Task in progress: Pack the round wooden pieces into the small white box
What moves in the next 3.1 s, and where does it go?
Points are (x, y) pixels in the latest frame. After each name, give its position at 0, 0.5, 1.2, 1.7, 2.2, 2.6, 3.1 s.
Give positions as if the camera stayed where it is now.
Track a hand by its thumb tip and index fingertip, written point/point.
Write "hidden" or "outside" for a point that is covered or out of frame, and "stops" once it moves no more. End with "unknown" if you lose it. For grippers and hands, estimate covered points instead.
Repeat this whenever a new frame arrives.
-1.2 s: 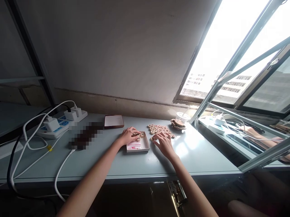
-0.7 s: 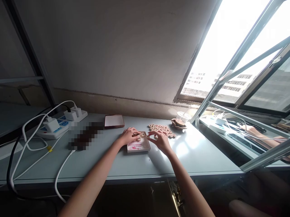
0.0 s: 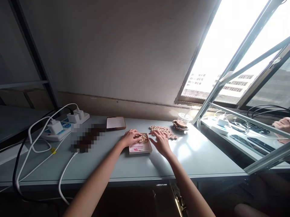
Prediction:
round wooden chess piece: hidden (159, 143) (135, 146) (131, 144) stops
round wooden chess piece: hidden hidden hidden hidden (155, 143) (154, 144) (146, 142)
left hand: (141, 139)/(143, 136) (138, 134)/(139, 132) (135, 133)/(132, 133) (134, 133)/(132, 134) stops
right hand: (151, 137)/(150, 135) (159, 143)/(157, 141) (136, 146)/(135, 147) (149, 137)/(147, 136) (156, 141)/(155, 142) (154, 143)/(153, 143) (146, 144)/(145, 140)

